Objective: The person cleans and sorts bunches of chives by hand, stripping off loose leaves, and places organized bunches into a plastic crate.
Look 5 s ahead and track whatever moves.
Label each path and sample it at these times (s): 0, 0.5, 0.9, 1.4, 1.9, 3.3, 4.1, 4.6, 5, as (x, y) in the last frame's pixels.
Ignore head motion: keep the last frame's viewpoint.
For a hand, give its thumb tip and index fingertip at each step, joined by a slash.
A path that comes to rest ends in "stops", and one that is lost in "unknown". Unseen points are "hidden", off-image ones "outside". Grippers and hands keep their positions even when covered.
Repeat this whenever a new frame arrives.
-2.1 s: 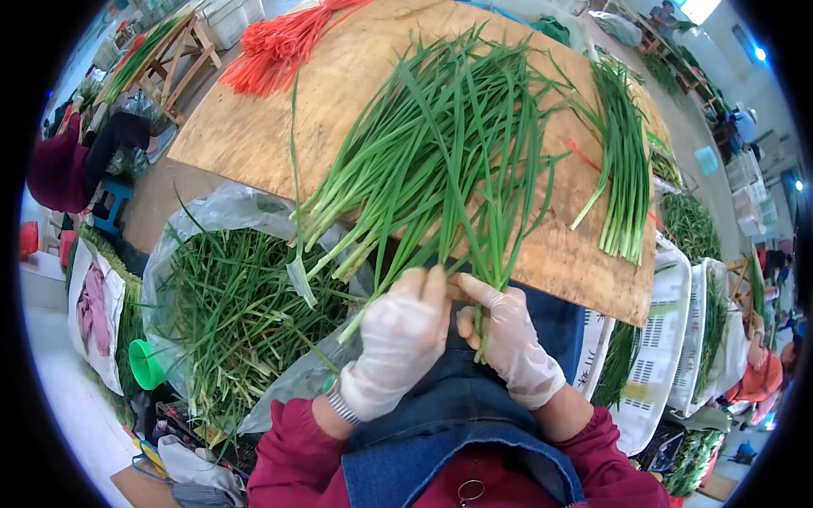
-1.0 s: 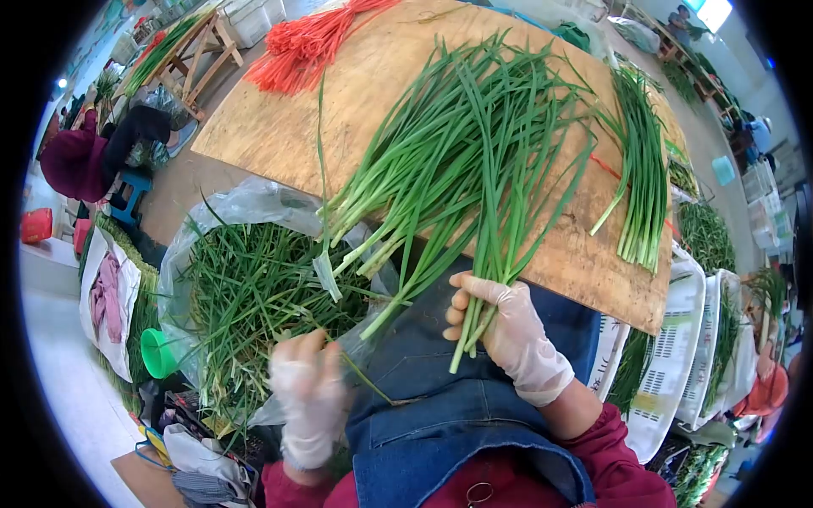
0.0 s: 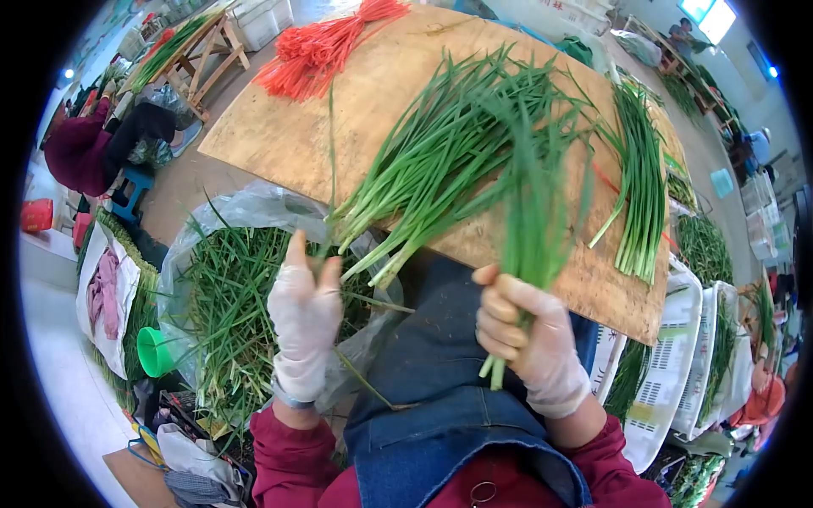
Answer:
bunch of trimmed chives: (531, 235) (510, 221) (494, 222) (506, 223) (512, 222) (515, 210) (507, 185) (487, 199) (489, 194)
left hand: (331, 266)/(307, 240) (402, 286)/(399, 260) (423, 282)/(421, 273) (251, 341)/(232, 325) (224, 351)/(227, 337) (427, 286)/(414, 263) (356, 248)/(350, 238) (422, 301)/(422, 298) (428, 274)/(424, 267)
right hand: (512, 276)/(484, 275) (478, 257)/(461, 257) (453, 253)/(450, 256) (469, 261)/(462, 257) (481, 254)/(470, 252) (499, 255)/(477, 256) (480, 233)/(464, 234) (450, 242)/(441, 250) (453, 244)/(443, 252)

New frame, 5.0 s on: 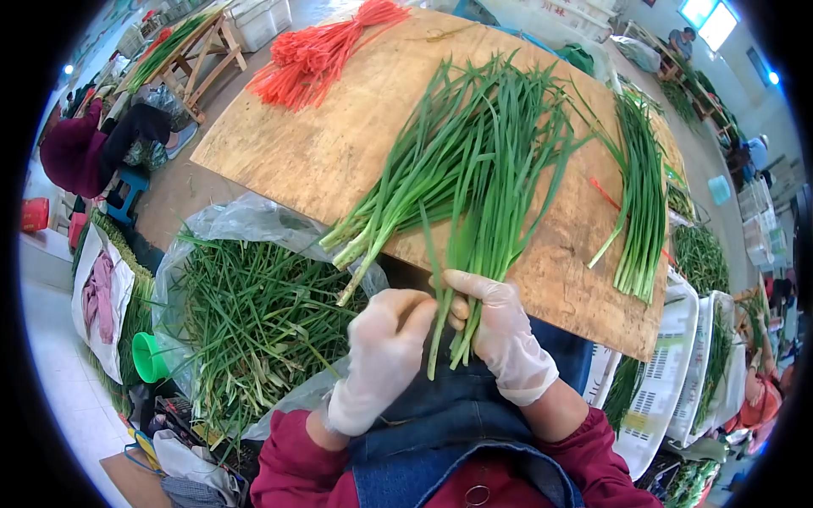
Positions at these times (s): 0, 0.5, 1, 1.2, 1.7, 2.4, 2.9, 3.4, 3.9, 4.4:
bunch of trimmed chives: (490, 218) (493, 227) (487, 236) (482, 238) (490, 230) (510, 228) (512, 231) (494, 222) (492, 225) (503, 226)
pile of untrimmed chives: (410, 165) (410, 165) (410, 165) (410, 165) (410, 165) (418, 204) (421, 200) (418, 212) stops
green chive leaf: hidden hidden (379, 298) (273, 342) hidden hidden hidden hidden hidden hidden
green chive leaf: hidden hidden hidden hidden hidden hidden hidden hidden (418, 247) (326, 223)
left hand: (426, 302)/(422, 295) (415, 324)/(413, 320) (424, 325)/(421, 319) (385, 373)/(383, 366) (297, 321)/(287, 315) (389, 295)/(386, 295) (402, 273)/(397, 272) (424, 292)/(431, 288) (398, 277)/(404, 276) (207, 302)/(232, 280)
right hand: (452, 270)/(442, 277) (455, 269)/(446, 275) (442, 288)/(437, 284) (434, 289)/(430, 286) (464, 274)/(454, 274) (479, 271)/(467, 270) (484, 268)/(471, 267) (451, 266)/(447, 273) (455, 270)/(451, 280) (470, 279)/(461, 287)

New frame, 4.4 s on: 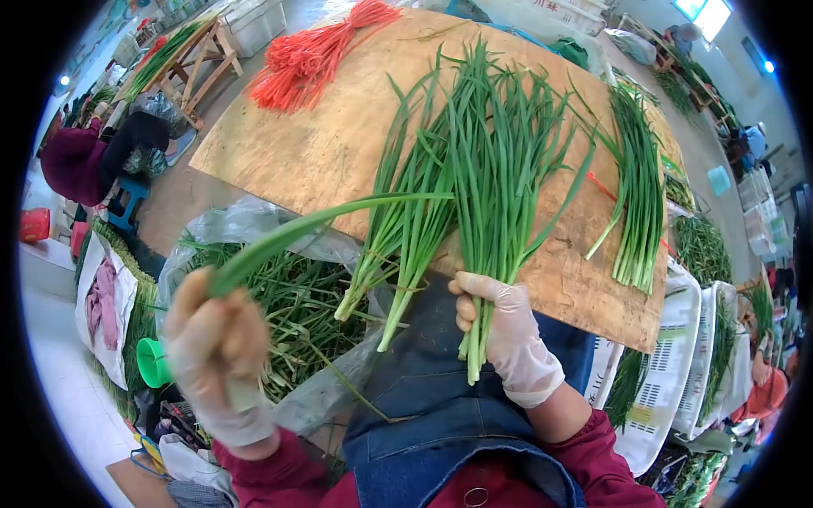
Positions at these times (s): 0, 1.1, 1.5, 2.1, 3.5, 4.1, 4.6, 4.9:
bunch of trimmed chives: (495, 218) (519, 219) (509, 222) (498, 222) (500, 222) (500, 224) (481, 223) (493, 219)
left hand: (206, 296)/(229, 276) (74, 250)/(87, 208) (363, 350)/(349, 334) (417, 336)/(390, 303) (458, 356)/(456, 343) (379, 288)/(395, 292) (434, 318)/(438, 300) (423, 343)/(420, 336)
right hand: (465, 272)/(456, 280) (492, 265)/(478, 260) (485, 263)/(472, 264) (468, 278)/(469, 278) (485, 288)/(461, 257) (488, 275)/(472, 257) (452, 278)/(443, 271) (466, 278)/(452, 275)

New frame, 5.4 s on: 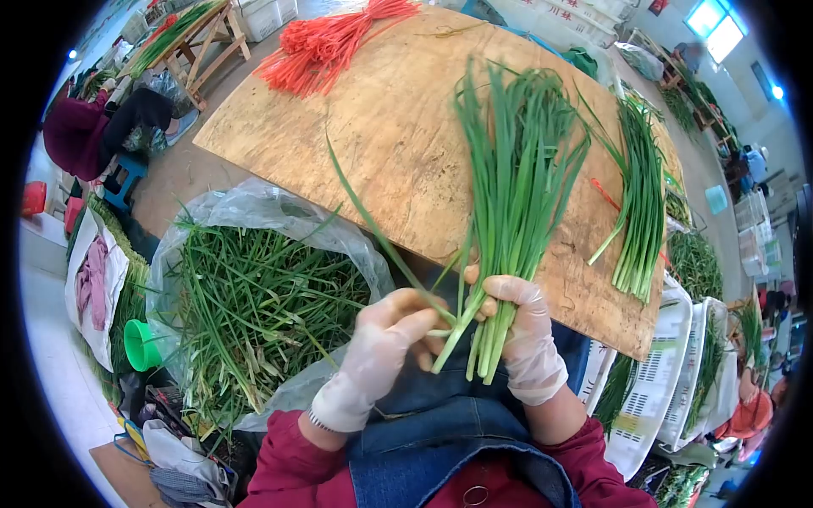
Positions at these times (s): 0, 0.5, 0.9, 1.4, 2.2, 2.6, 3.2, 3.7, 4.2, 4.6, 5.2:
bunch of trimmed chives: (512, 222) (526, 222) (538, 222) (552, 230) (560, 239) (550, 235) (547, 235) (625, 197) (484, 251) (394, 234) (443, 227)
green chive leaf: (381, 235) (182, 235) hidden hidden hidden hidden hidden hidden hidden hidden hidden
left hand: (433, 311)/(445, 312) (264, 334)/(277, 332) (439, 313)/(419, 283) (297, 323)/(287, 289) (428, 189)/(424, 190) (148, 315)/(149, 309) (507, 220)/(520, 207) (319, 117)/(331, 84) (486, 385)/(492, 358) (438, 390)/(388, 194) (429, 273)/(433, 276)
right hand: (491, 282)/(476, 262) (509, 282)/(495, 259) (538, 286)/(512, 273) (567, 309)/(533, 285) (594, 326)/(545, 302) (562, 335)/(538, 322) (537, 366)/(530, 352) (644, 300)/(610, 258) (519, 386)/(516, 368) (495, 428)/(462, 369) (400, 346)/(384, 345)

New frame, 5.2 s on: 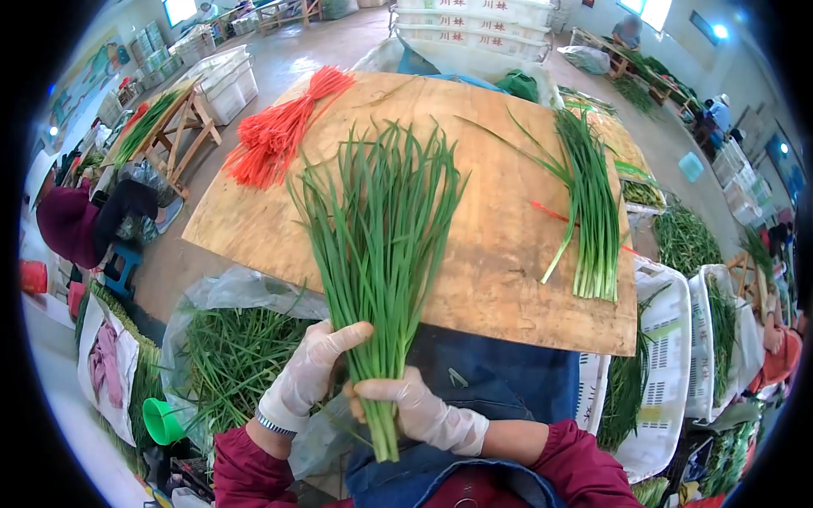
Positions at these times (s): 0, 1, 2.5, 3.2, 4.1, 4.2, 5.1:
bunch of trimmed chives: (377, 286) (479, 99) (607, 178) (589, 215) (581, 205) stops
left hand: (365, 325)/(379, 326) (508, 143)/(478, 76) (634, 135)/(624, 143) (605, 181)/(581, 186) (438, 163)/(432, 157) (470, 172)/(466, 164) (325, 379)/(318, 368)
right hand: (362, 385)/(352, 386) (480, 69)/(464, 52) (619, 160)/(614, 142) (606, 192)/(614, 186) (561, 219)/(605, 196) (561, 222)/(604, 196) (633, 200)/(648, 192)

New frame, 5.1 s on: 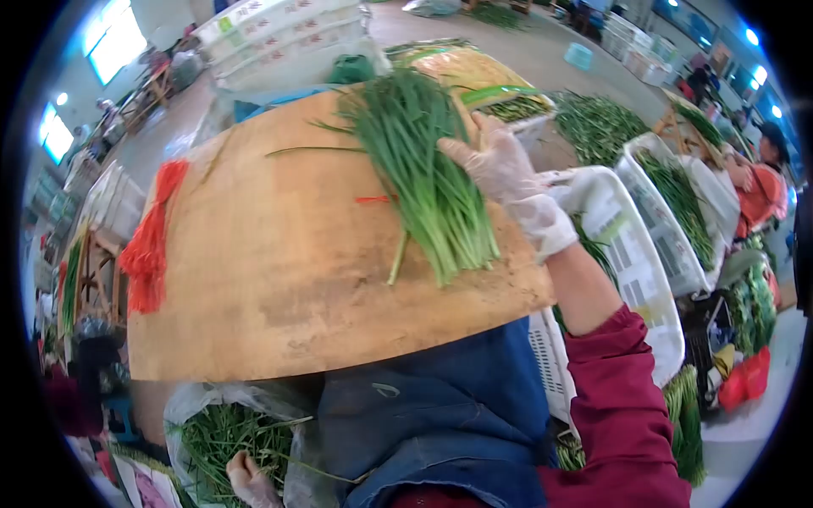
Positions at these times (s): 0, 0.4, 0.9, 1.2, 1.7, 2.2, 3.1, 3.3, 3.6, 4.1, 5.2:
handful of untrimmed chives: hidden hidden hidden hidden hidden hidden (538, 267) (534, 272) (558, 257) (557, 258) (601, 255)
left hand: (256, 451)/(249, 444) (465, 379)/(476, 369) (509, 349)/(509, 343) (531, 338)/(532, 335) (531, 329)/(533, 326) (533, 327)/(535, 326) (531, 330)/(534, 329) (531, 328)/(534, 327) (532, 328)/(535, 326) (532, 328)/(534, 327) (519, 330)/(522, 327)
right hand: (443, 145)/(475, 118) (649, 290)/(644, 289) (563, 288)/(566, 285) (525, 243)/(534, 231) (512, 240)/(520, 234) (506, 244)/(510, 242) (512, 245)/(523, 240) (515, 246)/(518, 242) (547, 223)/(547, 227) (539, 229)/(541, 230) (607, 211)/(603, 215)

